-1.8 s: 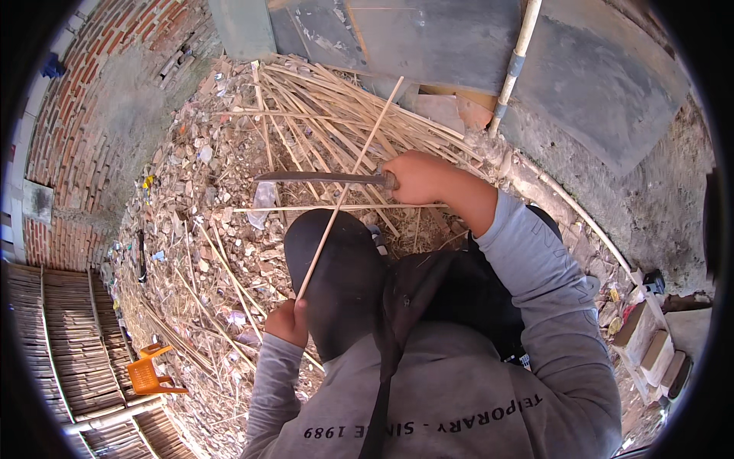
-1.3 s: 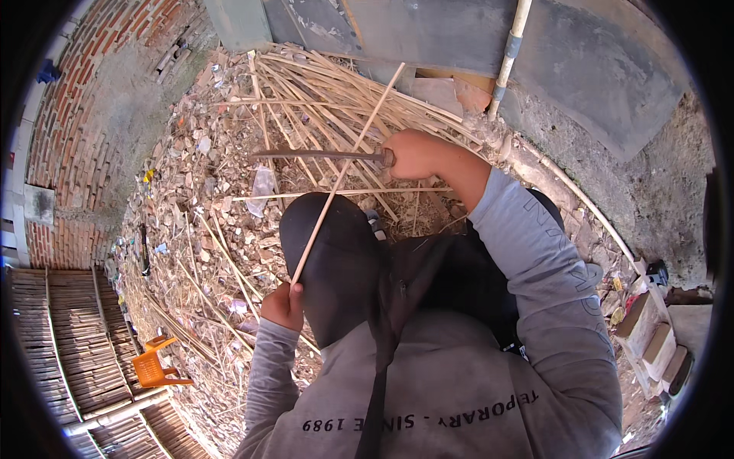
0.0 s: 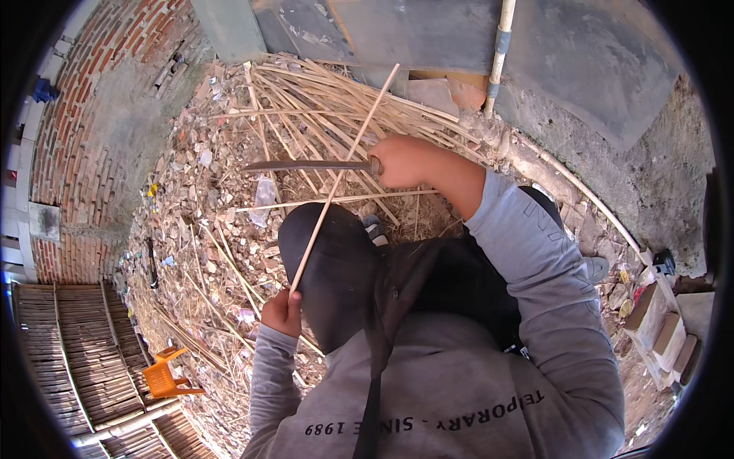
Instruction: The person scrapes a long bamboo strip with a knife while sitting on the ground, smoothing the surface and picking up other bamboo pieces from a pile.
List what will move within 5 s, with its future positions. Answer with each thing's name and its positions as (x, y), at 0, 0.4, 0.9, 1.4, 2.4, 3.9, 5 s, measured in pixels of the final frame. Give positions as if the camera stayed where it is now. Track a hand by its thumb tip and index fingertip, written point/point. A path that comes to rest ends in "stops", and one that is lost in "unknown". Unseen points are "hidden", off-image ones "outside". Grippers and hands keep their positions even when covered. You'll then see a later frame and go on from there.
long knife with wooden handle: (315, 165) (322, 163) (318, 179) (329, 142) (326, 160) (336, 138) (343, 109)
right hand: (390, 175)/(381, 170) (396, 174)/(388, 163) (396, 180)/(388, 170) (394, 174)/(395, 166) (390, 176)/(388, 164) (392, 166)/(397, 156) (407, 147)/(403, 126)

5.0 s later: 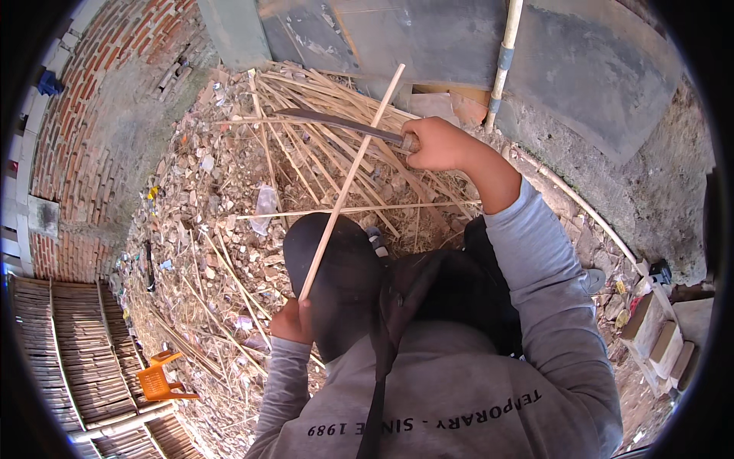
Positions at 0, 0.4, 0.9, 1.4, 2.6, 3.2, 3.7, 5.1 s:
long knife with wooden handle: (347, 123) (359, 144) (342, 177) (335, 180) (332, 167) (339, 157) (333, 169) (374, 105)
long thin bamboo strip: (347, 181) (340, 191) (334, 185) (341, 188) (348, 193) stops
right hand: (409, 161)/(406, 140) (427, 156)/(429, 138) (418, 180)/(414, 164) (410, 180)/(405, 163) (404, 179)/(399, 166) (409, 172)/(406, 162) (411, 175)/(403, 160) (435, 141)/(431, 130)

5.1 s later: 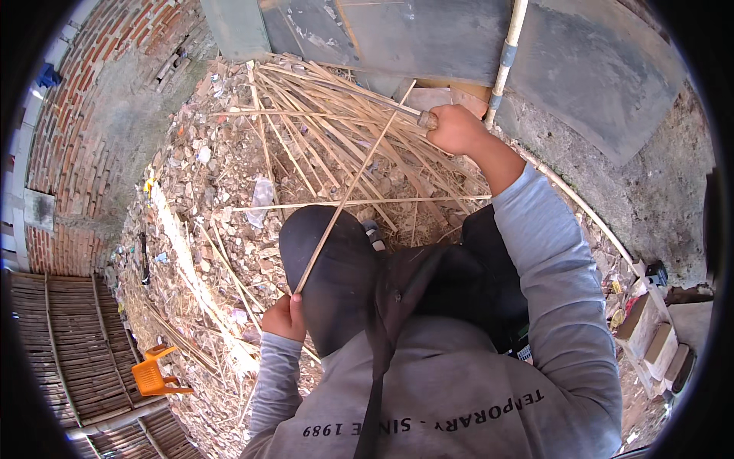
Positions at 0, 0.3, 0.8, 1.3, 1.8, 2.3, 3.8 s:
long knife with wooden handle: (373, 98) (358, 122) (374, 98) (357, 119) (338, 151) (349, 145) (340, 161)
right hand: (434, 135)/(430, 124) (421, 149)/(416, 137) (426, 140)/(421, 127) (422, 149)/(419, 135) (415, 163)/(411, 150) (418, 161)/(415, 149) (417, 168)/(417, 154)

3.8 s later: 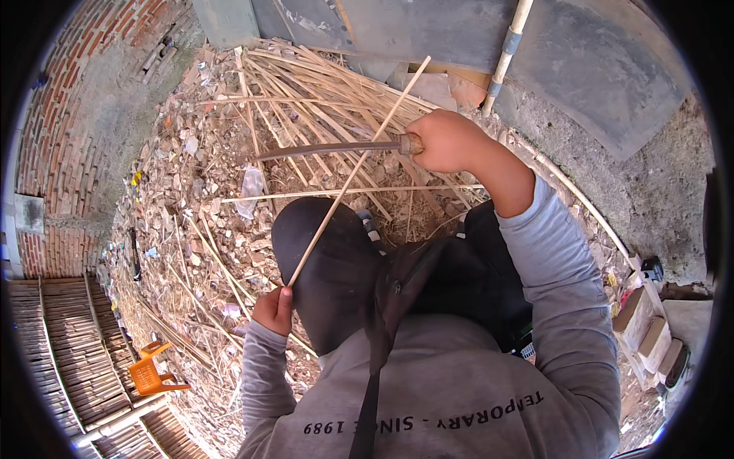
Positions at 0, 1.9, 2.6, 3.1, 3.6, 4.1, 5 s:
long knife with wooden handle: (338, 147) (439, 43) (430, 34) (431, 35) (425, 39) stops
right hand: (420, 157)/(420, 142) (468, 101)/(479, 100) (463, 96)/(473, 96) (465, 94)/(475, 92) (461, 100)/(472, 98) stops

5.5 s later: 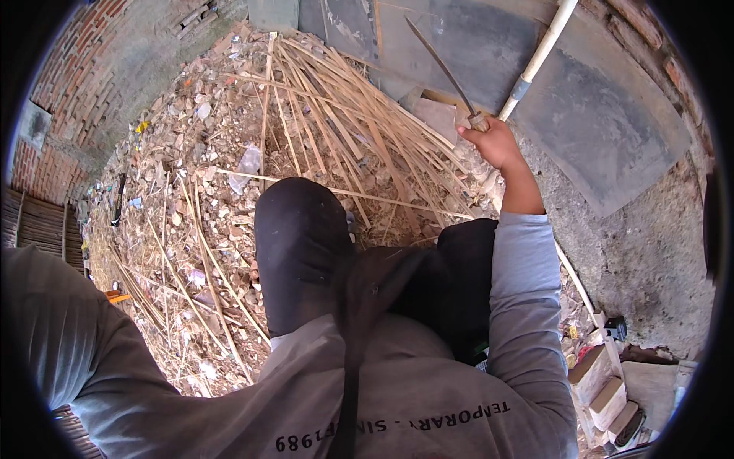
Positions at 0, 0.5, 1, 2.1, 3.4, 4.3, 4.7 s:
long knife with wooden handle: (447, 71) (470, 77) (463, 98) (490, 137) (419, 25) (420, 49) (328, 151)
long thin bamboo strip: hidden hidden hidden (315, 157) (304, 91) (378, 142) (360, 151)
right hand: (462, 130)/(471, 132) (484, 142)/(492, 142) (484, 155)/(495, 158) (505, 189)/(516, 192) (408, 118)/(409, 114) (396, 130)/(392, 131) (390, 182)/(397, 165)

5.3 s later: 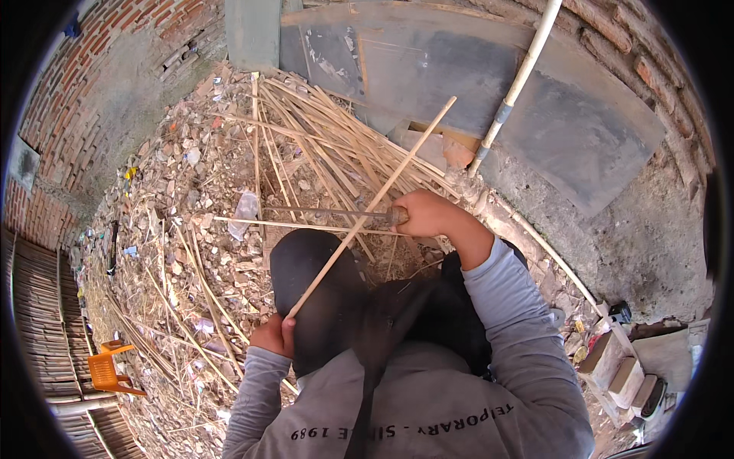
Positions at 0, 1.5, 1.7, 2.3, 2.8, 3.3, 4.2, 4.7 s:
long knife with wooden handle: (336, 211) (330, 217) (372, 156) (327, 219) (336, 205) (365, 169) (370, 168) (343, 196)
right hand: (396, 232)/(397, 219) (399, 217)/(396, 206) (408, 195)/(408, 184) (399, 223)/(397, 214) (403, 218)/(401, 205) (404, 207)/(406, 195) (413, 203)/(410, 195) (411, 212)/(410, 202)

